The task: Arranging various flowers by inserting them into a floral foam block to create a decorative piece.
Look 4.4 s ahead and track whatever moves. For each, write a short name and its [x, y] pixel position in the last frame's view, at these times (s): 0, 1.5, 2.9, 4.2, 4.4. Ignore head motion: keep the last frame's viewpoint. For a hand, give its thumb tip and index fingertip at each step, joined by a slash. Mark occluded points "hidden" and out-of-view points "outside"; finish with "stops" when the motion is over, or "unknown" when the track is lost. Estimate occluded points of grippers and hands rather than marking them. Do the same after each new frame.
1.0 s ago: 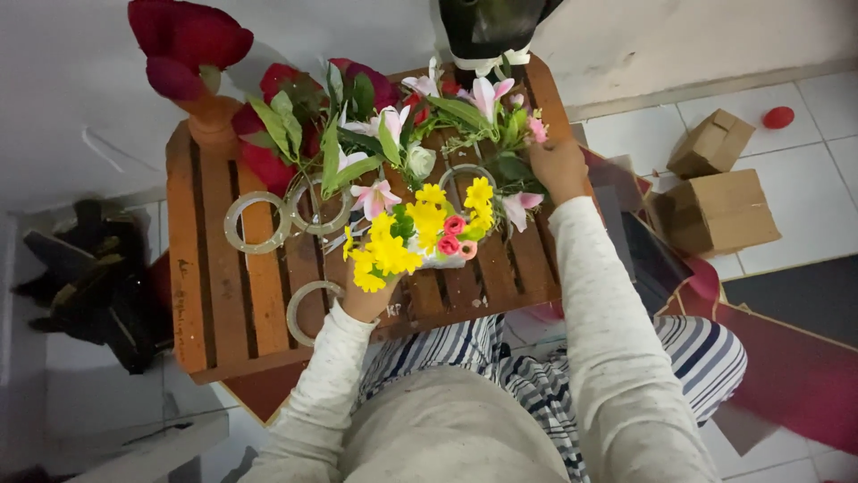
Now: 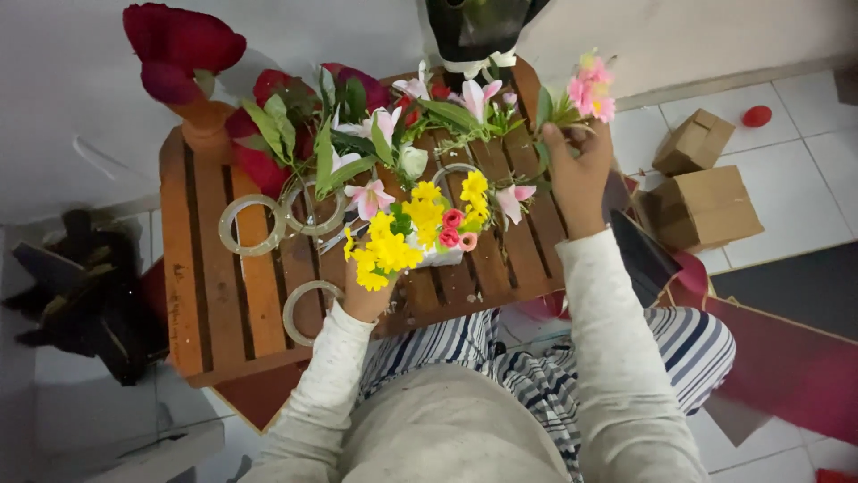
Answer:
pink daisy flower sprig: [587, 97] [545, 189] [508, 244] [488, 243] [490, 242]
left hand: [395, 250]/[390, 224] [415, 257]/[394, 227] stops
right hand: [555, 129]/[571, 120] [487, 225]/[487, 232] [536, 244]/[528, 224] [497, 217]/[498, 221] [489, 218]/[490, 226]

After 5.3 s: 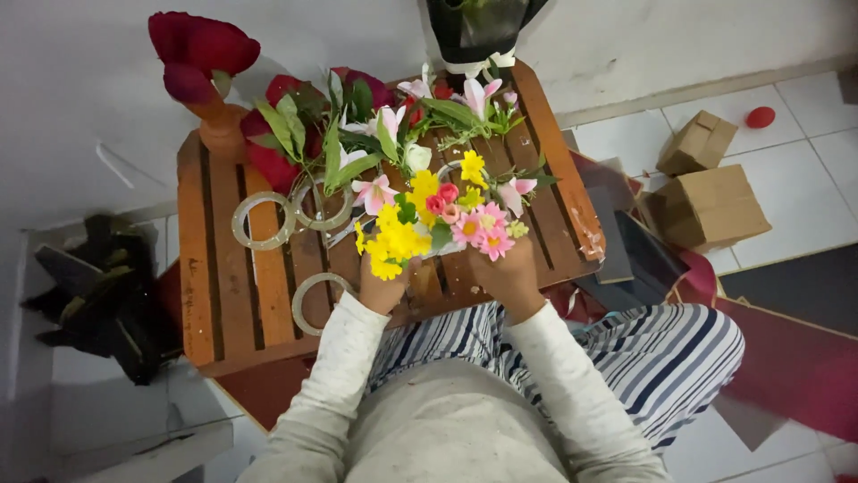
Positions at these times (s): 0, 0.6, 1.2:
left hand: [419, 256]/[399, 223] [376, 228]/[357, 195] [359, 203]/[356, 191]
right hand: [477, 225]/[474, 226] [538, 142]/[536, 139] [494, 128]/[508, 129]

